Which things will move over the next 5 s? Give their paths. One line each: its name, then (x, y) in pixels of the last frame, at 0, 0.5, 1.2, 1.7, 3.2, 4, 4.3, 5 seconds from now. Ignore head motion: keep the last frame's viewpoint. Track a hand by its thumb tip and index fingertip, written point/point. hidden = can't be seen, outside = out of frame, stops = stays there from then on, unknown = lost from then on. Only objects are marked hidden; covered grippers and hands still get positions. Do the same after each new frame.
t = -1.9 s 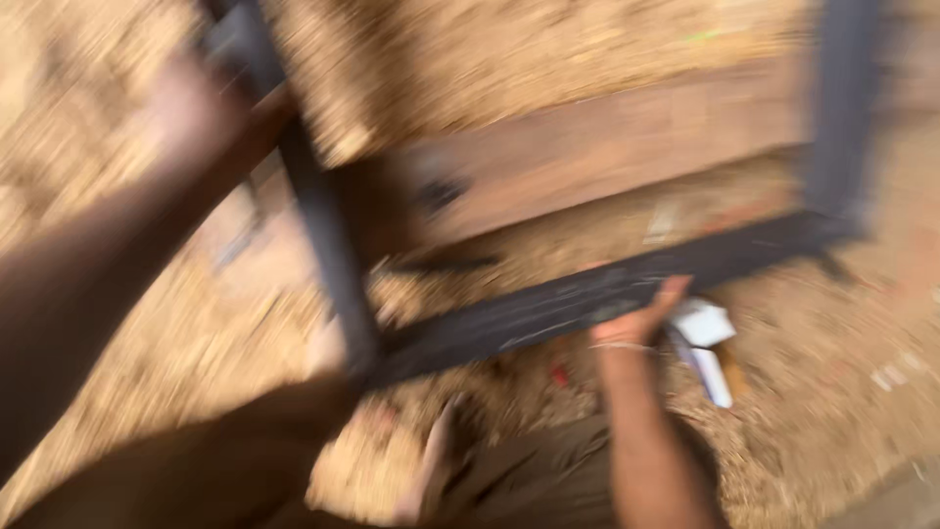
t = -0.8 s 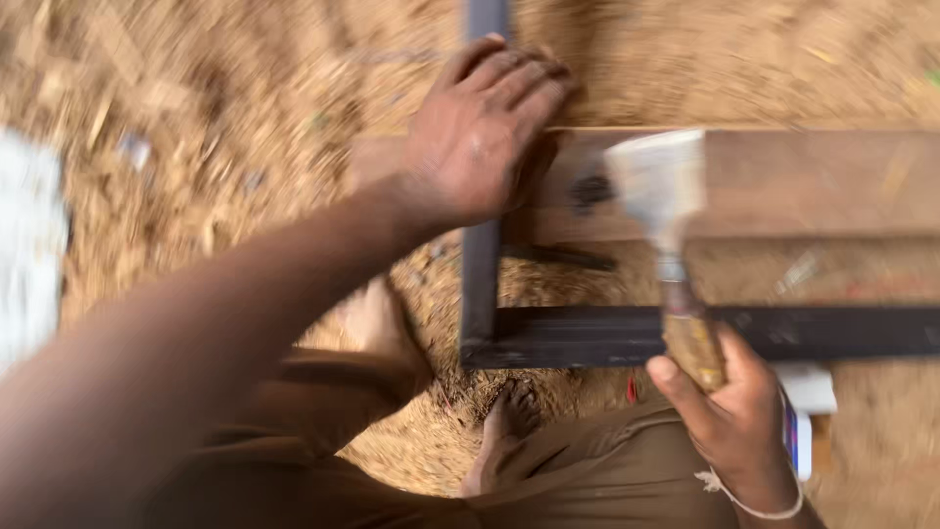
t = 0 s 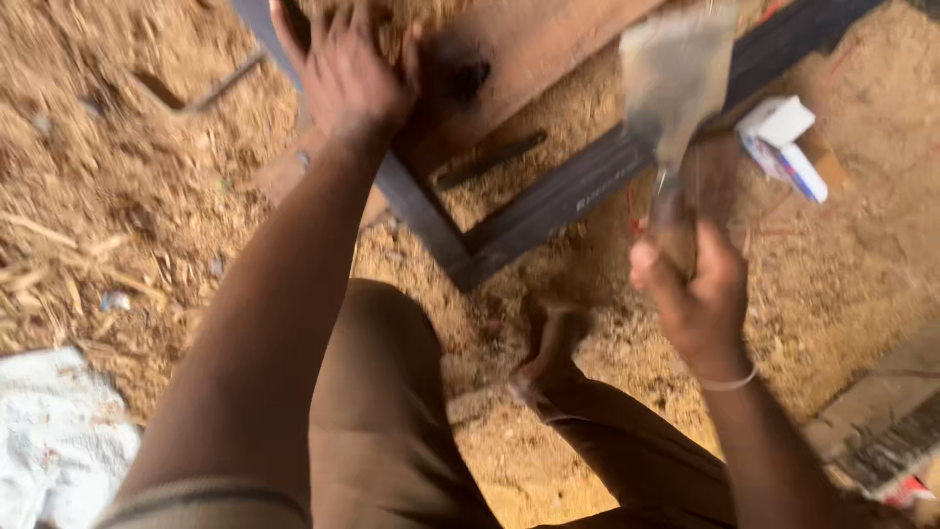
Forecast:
wide chisel with wooden handle: (670, 169) (521, 335) (520, 338) (519, 337) (520, 336) (519, 336) (524, 333) (505, 311)
left hand: (413, 31)/outside (429, 248)/(373, 180) (475, 329)/(408, 224) (473, 324)/(410, 229) (476, 323)/(408, 233) (474, 321)/(408, 232) (478, 322)/(407, 231) (470, 302)/(409, 219)
right hand: (635, 248)/(643, 233) (529, 387)/(543, 352) (522, 378)/(535, 345) (522, 378)/(534, 344) (525, 377)/(539, 342) (526, 374)/(538, 341) (531, 369)/(540, 337) (516, 356)/(527, 322)

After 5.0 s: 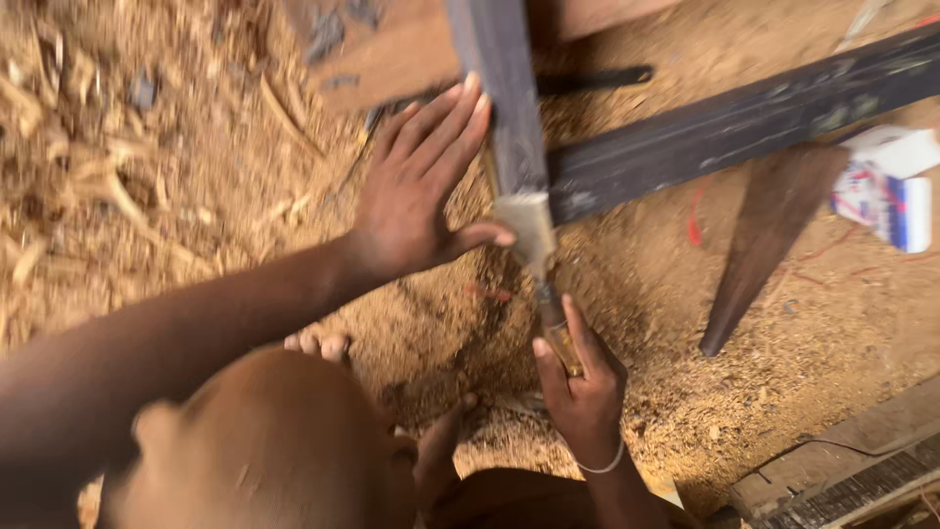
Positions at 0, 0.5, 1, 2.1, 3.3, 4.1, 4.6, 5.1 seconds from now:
wide chisel with wooden handle: (542, 282) (542, 319) (542, 324) (535, 332) (527, 299) (786, 275) (661, 293) (571, 400)
left hand: (512, 256)/(476, 104) (510, 295)/(471, 112) (511, 291)/(480, 121) (507, 303)/(474, 120) (508, 258)/(472, 115) (510, 141)/(467, 159) (506, 309)/(471, 275) (533, 319)/(554, 291)
right hand: (544, 343)/(567, 303) (541, 377)/(563, 336) (536, 380)/(565, 339) (538, 383)/(562, 344) (526, 355)/(554, 311) (737, 359)/(806, 301) (641, 378)/(676, 315) (598, 473)/(605, 402)

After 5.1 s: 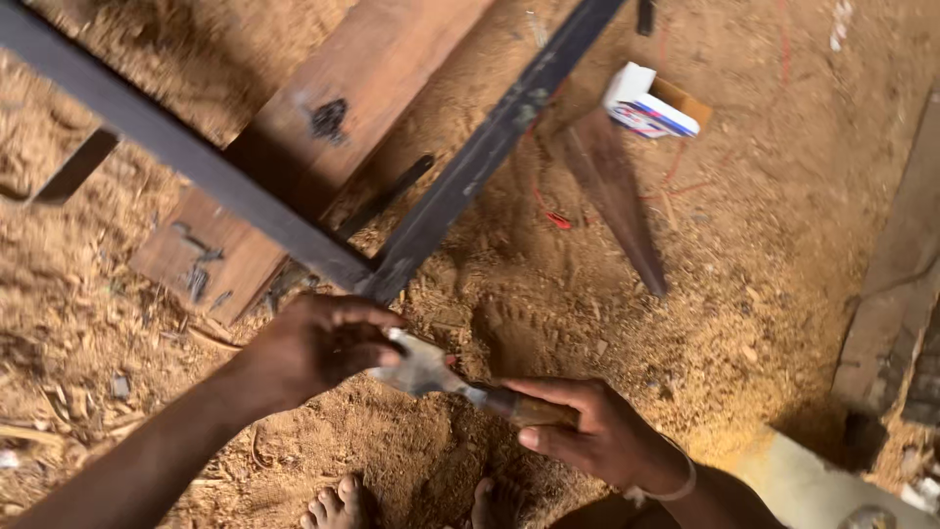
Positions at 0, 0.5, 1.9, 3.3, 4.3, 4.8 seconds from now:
wide chisel with wooden handle: (470, 392) outside outside outside outside outside
left hand: (387, 351)/(398, 326) outside outside outside stops
right hand: (521, 435)/(500, 379) outside outside (744, 6)/outside (743, 2)/outside (741, 9)/outside

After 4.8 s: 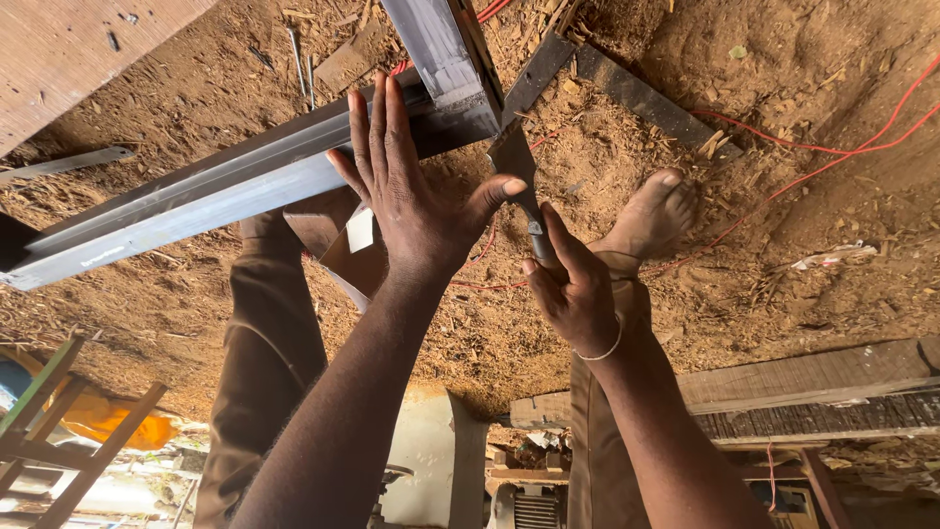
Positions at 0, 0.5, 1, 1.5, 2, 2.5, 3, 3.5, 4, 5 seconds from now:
wide chisel with wooden handle: (532, 213) (527, 211) (527, 208) (545, 137) (525, 215) (530, 216) (521, 203) (540, 210) (521, 190) (508, 184)
left hand: (525, 191)/(389, 89) (518, 187)/(410, 99) (517, 182)/(413, 97) (511, 191)/(393, 94) (525, 186)/(379, 83) (523, 175)/(385, 79) (509, 153)/(385, 80) (512, 184)/(365, 88) (498, 165)/(365, 77) (505, 166)/(362, 74)
right hand: (528, 259)/(548, 204) (520, 255)/(542, 203) (524, 257)/(544, 209) (519, 192)/(561, 135) (521, 260)/(544, 207) (525, 258)/(546, 203) (521, 244)/(540, 189) (536, 250)/(560, 195) (521, 240)/(545, 182) (507, 231)/(533, 174)

